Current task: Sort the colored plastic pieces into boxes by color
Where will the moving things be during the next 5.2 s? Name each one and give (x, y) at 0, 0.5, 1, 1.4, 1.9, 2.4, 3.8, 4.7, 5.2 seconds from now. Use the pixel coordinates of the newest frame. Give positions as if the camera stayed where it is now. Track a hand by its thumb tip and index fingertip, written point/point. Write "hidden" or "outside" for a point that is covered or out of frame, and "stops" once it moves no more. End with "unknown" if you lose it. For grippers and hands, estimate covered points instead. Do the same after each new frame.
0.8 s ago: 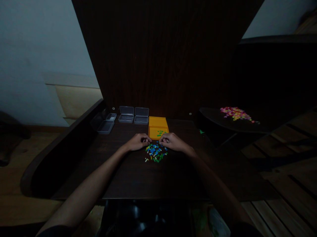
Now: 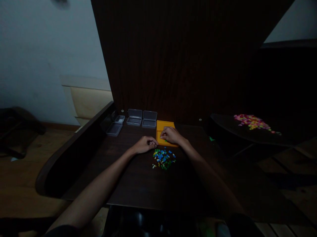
small green plastic piece: hidden hidden hidden hidden hidden hidden (165, 151) (163, 137) hidden
right hand: (161, 138)/(160, 137) (161, 136)/(160, 136) (161, 137)/(159, 138) (163, 138)/(160, 139) (162, 138)/(159, 139) (165, 137)/(161, 136) (165, 153)/(165, 153) (165, 137)/(163, 136) (161, 148)/(157, 149)

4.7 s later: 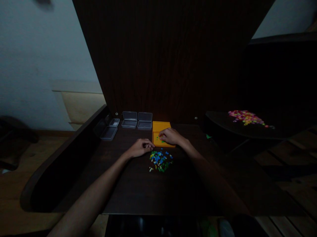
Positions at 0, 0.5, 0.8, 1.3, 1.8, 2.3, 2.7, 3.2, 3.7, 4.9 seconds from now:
small green plastic piece: hidden hidden hidden hidden hidden (155, 150) (156, 149) (167, 137) (165, 136) hidden
right hand: (161, 138)/(159, 137) (158, 150)/(154, 151) (158, 151)/(154, 152) (158, 151)/(154, 151) (158, 151)/(154, 151) (159, 151)/(155, 149) (159, 151)/(157, 152) (170, 136)/(168, 137) (166, 135)/(165, 135) (157, 150)/(155, 152)

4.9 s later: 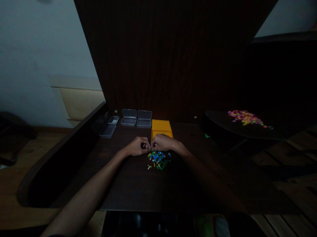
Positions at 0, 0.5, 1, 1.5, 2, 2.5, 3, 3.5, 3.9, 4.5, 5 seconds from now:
small green plastic piece: (152, 149) (151, 148) (157, 142) (162, 137) (162, 137) hidden hidden hidden hidden hidden hidden
left hand: (149, 150)/(150, 151) (145, 143)/(144, 147) (145, 139)/(142, 145) (145, 140)/(144, 146) (145, 141)/(144, 146) (148, 150)/(149, 152) (152, 154)/(151, 154) (150, 152)/(152, 153) (152, 154)/(154, 153) (152, 155)/(154, 154) (150, 152)/(152, 152)
right hand: (155, 148)/(153, 150) (154, 148)/(152, 149) (151, 151)/(152, 148) (164, 136)/(163, 135) (163, 137)/(162, 137) (157, 147)/(155, 147) (156, 153)/(152, 153) (159, 152)/(156, 152) stops

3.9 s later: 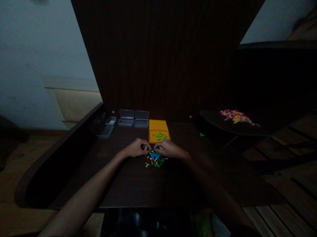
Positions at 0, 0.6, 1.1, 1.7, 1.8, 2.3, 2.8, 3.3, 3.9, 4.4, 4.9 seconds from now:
left hand: (150, 152)/(151, 152) (150, 153)/(151, 153) (148, 150)/(150, 151) (145, 143)/(146, 143) (145, 143)/(146, 143) stops
right hand: (157, 151)/(154, 151) (157, 151)/(153, 151) (158, 150)/(153, 152) (159, 151)/(155, 151) (158, 151)/(155, 152) (157, 148)/(155, 149) (157, 149)/(156, 151) (161, 149)/(158, 150) (161, 149)/(158, 150) (160, 149)/(159, 150) (156, 136)/(156, 137)

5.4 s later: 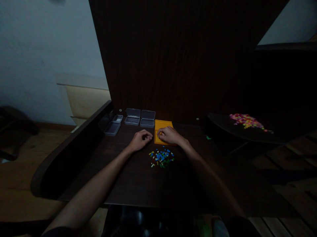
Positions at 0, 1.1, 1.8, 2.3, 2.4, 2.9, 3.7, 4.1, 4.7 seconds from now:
left hand: (151, 138)/(153, 138) (154, 136)/(153, 134) (154, 136)/(152, 131) (154, 136)/(150, 130) (153, 136)/(150, 130) (152, 136)/(151, 131) (153, 137)/(150, 129) (153, 138)/(151, 129) (152, 138)/(154, 135)
right hand: (160, 136)/(158, 136) (154, 135)/(154, 136) (154, 134)/(154, 134) (154, 134)/(153, 133) (154, 134)/(153, 133) (161, 132)/(160, 132) (160, 134)/(156, 132) (154, 137)/(152, 136) (159, 137)/(157, 136)

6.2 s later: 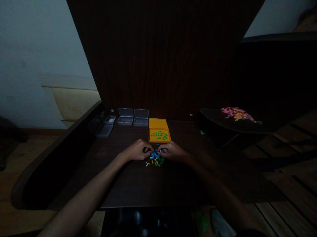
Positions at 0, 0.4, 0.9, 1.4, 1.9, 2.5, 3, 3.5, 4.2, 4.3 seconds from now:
small green plastic piece: (158, 152) (160, 148) (161, 138) (154, 135) (155, 136) hidden hidden hidden hidden hidden
left hand: (149, 153)/(155, 154) (150, 153)/(155, 154) (151, 153)/(154, 154) (150, 152)/(154, 153) (151, 151)/(153, 153) (142, 148)/(146, 149) (142, 154)/(144, 153) (143, 155)/(144, 154) (146, 154)/(146, 154) (147, 155)/(146, 154)
right hand: (160, 153)/(157, 153) (160, 149)/(159, 150) (162, 137)/(161, 139) (155, 137)/(155, 138) (157, 137)/(155, 138) (154, 151)/(152, 151) (155, 150)/(152, 150) (154, 151)/(152, 152) (154, 137)/(153, 138) (153, 137)/(152, 137)

